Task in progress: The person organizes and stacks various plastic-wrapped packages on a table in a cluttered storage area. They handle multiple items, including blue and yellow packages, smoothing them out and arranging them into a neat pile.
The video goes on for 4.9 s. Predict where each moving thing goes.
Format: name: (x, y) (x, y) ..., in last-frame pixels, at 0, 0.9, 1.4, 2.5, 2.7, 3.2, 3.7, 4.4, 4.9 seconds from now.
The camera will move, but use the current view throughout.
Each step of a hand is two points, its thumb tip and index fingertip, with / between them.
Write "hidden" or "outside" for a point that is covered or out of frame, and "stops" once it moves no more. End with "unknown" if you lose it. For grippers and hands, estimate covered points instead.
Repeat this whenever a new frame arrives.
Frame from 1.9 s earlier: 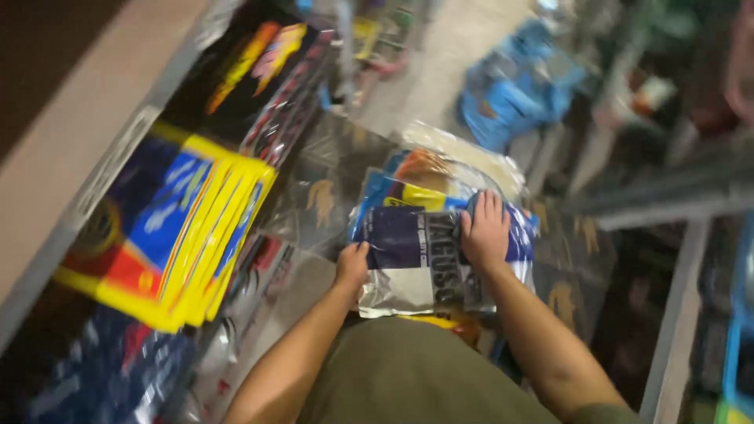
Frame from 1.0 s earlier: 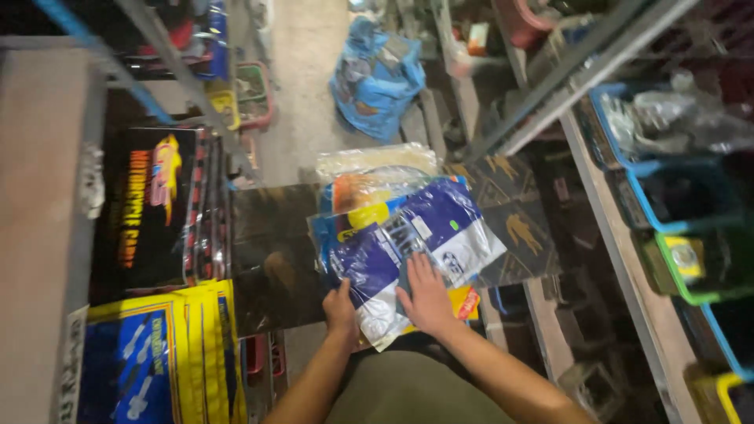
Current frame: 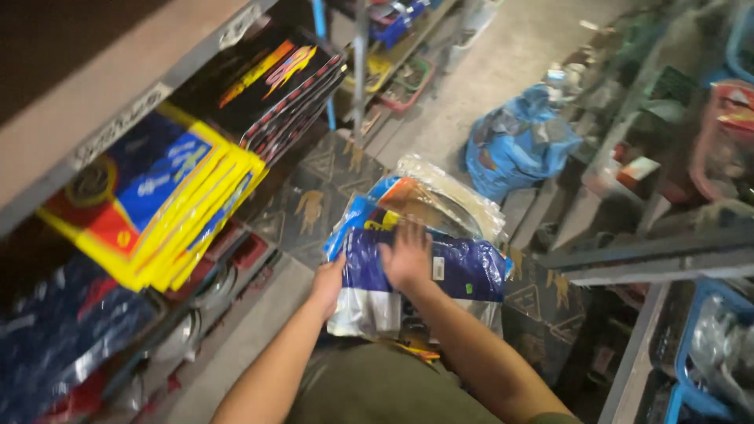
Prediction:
purple and silver Yaguso plastic package: (417, 285) (417, 287) (415, 277) (410, 280) (415, 279) (416, 290) (408, 284) (411, 270) (420, 280)
small dark teal wiping cloth: (406, 228) (489, 280) (448, 320) (469, 255) (475, 282) (458, 242) (456, 242) (406, 239) (418, 288)
left hand: (343, 254)/(347, 267) (350, 253)/(356, 265) (353, 241)/(363, 256) (345, 243)/(355, 252) (353, 254)/(350, 262) (353, 262)/(352, 272) (346, 259)/(346, 269) (350, 246)/(355, 257) (353, 255)/(363, 263)
right hand: (379, 246)/(402, 222) (485, 286)/(490, 279) (431, 331)/(453, 323) (455, 271)/(460, 250) (454, 292)/(456, 263) (434, 258)/(437, 235) (448, 256)/(447, 234) (399, 266)/(398, 233) (396, 319)/(406, 286)

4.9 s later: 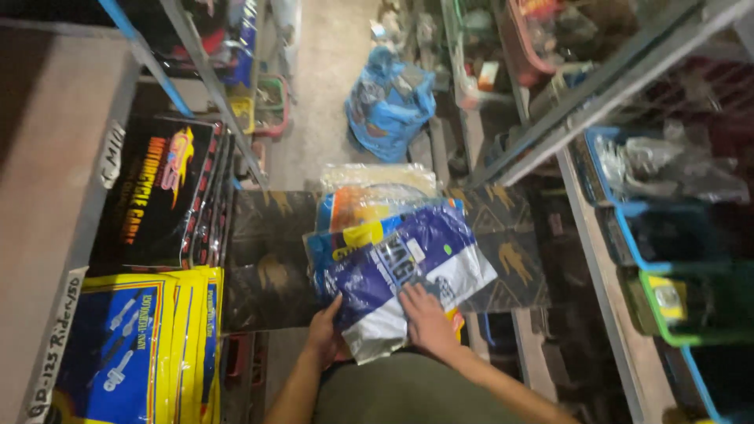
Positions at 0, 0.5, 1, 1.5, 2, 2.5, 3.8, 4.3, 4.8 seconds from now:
purple and silver Yaguso plastic package: (406, 278) (396, 283) (397, 282) (406, 285) (396, 273) (391, 269) (409, 282) (402, 285) (401, 278)
small dark teal wiping cloth: (411, 286) (426, 225) (335, 286) (419, 216) (354, 244) (341, 311) (384, 255) (423, 218) (351, 252)
left hand: (339, 300)/(350, 299) (332, 295)/(333, 306) (324, 301)/(334, 313) (334, 294)/(347, 305) (304, 288)/(333, 289) (313, 290)/(334, 290) (347, 294)/(347, 308) (336, 304)/(343, 318) (318, 297)/(332, 307)
right hand: (412, 324)/(402, 292) (421, 248)/(418, 222) (350, 313)/(332, 302) (413, 236)/(407, 217) (345, 267)/(337, 247) (341, 351)/(329, 332) (383, 289)/(369, 269) (412, 236)/(414, 215) (349, 279)/(340, 257)

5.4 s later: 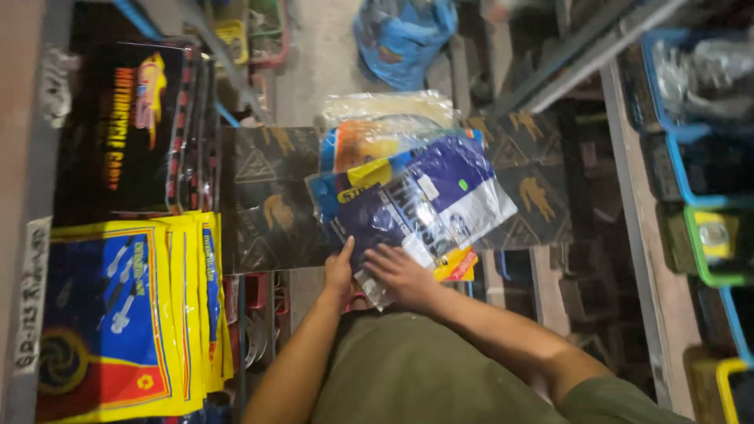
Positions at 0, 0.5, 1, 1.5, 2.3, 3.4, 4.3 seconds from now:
small dark teal wiping cloth: (377, 254) (473, 201) (434, 160) (369, 220) (434, 157) (355, 207) (467, 170)
right hand: (383, 282)/(366, 264) (468, 207)/(478, 190) (422, 176)/(423, 153) (381, 244)/(366, 225) (423, 176)/(428, 150) (362, 232)/(347, 214) (454, 190)/(458, 167)

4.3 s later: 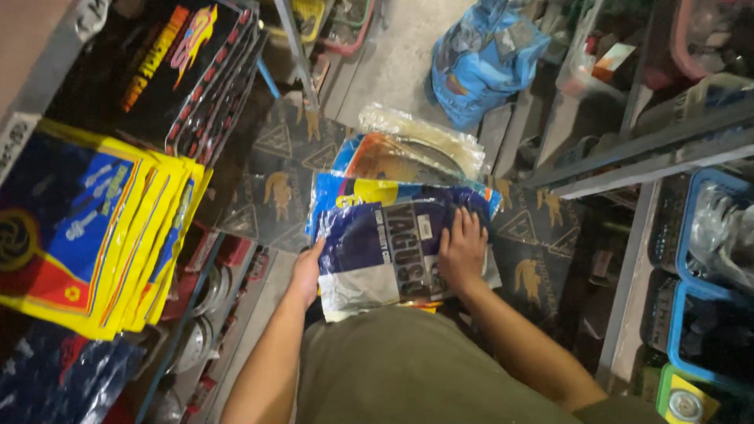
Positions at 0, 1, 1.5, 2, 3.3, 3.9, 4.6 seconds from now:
purple and silver Yaguso plastic package: (405, 253) (395, 248) (402, 255) (391, 250) (393, 255) (390, 251) (389, 250)
small dark teal wiping cloth: (464, 218) (325, 266) (332, 270) (339, 237) (369, 211) (340, 276) (442, 211)
left hand: (323, 236)/(332, 248) (315, 234)/(325, 247) (324, 236)/(334, 248) (315, 238)/(325, 246) (308, 245)/(326, 252) (317, 245)/(329, 254) (312, 240)/(323, 247)
right hand: (444, 231)/(456, 211) (326, 297)/(319, 276) (338, 288)/(329, 267) (344, 261)/(330, 240) (353, 231)/(359, 207) (340, 305)/(330, 277) (427, 227)/(444, 203)

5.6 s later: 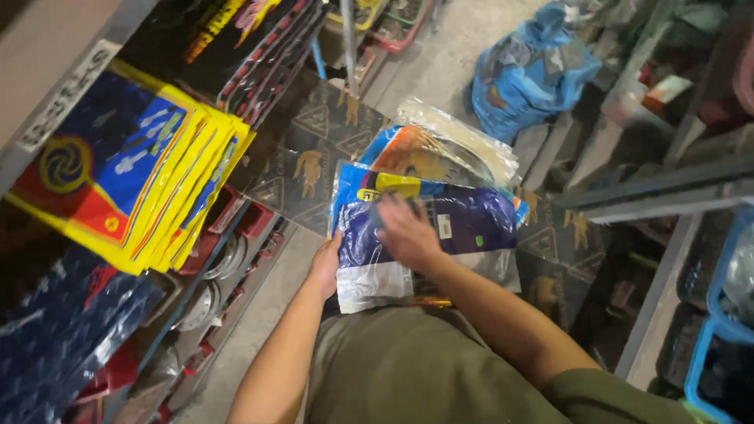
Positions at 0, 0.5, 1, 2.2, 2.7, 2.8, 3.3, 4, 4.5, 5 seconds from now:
small dark teal wiping cloth: (391, 210) (466, 202) (358, 236) (386, 213) (436, 204) (464, 200) (479, 248) (419, 259) (484, 217) (375, 220)
left hand: (344, 226)/(355, 238) (347, 227)/(361, 236) (340, 222)/(358, 231) (354, 243)/(359, 249) (357, 247)/(365, 250) (356, 248)/(364, 254) (354, 237)/(360, 246) (351, 238)/(358, 247) (351, 234)/(355, 251) (349, 244)/(355, 255)
right hand: (378, 233)/(378, 206) (442, 208)/(463, 189) (345, 262)/(347, 234) (371, 239)/(377, 208) (423, 223)/(428, 197) (443, 219)/(453, 194) (457, 258)/(481, 244) (398, 281)/(409, 256) (463, 228)/(480, 207) (368, 255)/(360, 226)

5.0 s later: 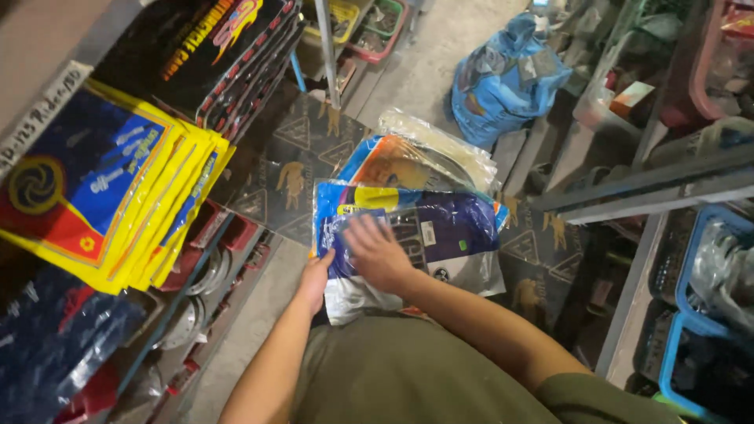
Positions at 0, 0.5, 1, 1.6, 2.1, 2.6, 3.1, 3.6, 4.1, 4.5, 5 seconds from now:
purple and silver Yaguso plastic package: (410, 256) (420, 254) (407, 250) (414, 235) (412, 238) (408, 246) (408, 253) (411, 253) (408, 242) (416, 242) (412, 237)
small dark teal wiping cloth: (359, 225) (428, 211) (450, 202) (335, 227) (460, 227) (396, 204) (361, 220) (447, 208) (375, 204) (344, 242) (421, 255)
left hand: (335, 249)/(340, 261) (345, 244)/(349, 255) (335, 238)/(333, 242) (325, 219)/(350, 239) (335, 222)/(355, 240) (328, 230)/(337, 243) (323, 243)/(333, 256) (328, 240)/(334, 253) (341, 234)/(346, 246) (333, 228)/(352, 245) (340, 223)/(353, 241)
right hand: (353, 260)/(345, 231) (410, 233)/(410, 208) (425, 214)/(444, 195) (317, 256)/(315, 230) (440, 236)/(454, 218) (381, 225)/(386, 200) (355, 241)/(345, 220) (430, 226)/(435, 202) (359, 227)/(365, 201) (338, 265)/(334, 241) (406, 275)/(412, 250)

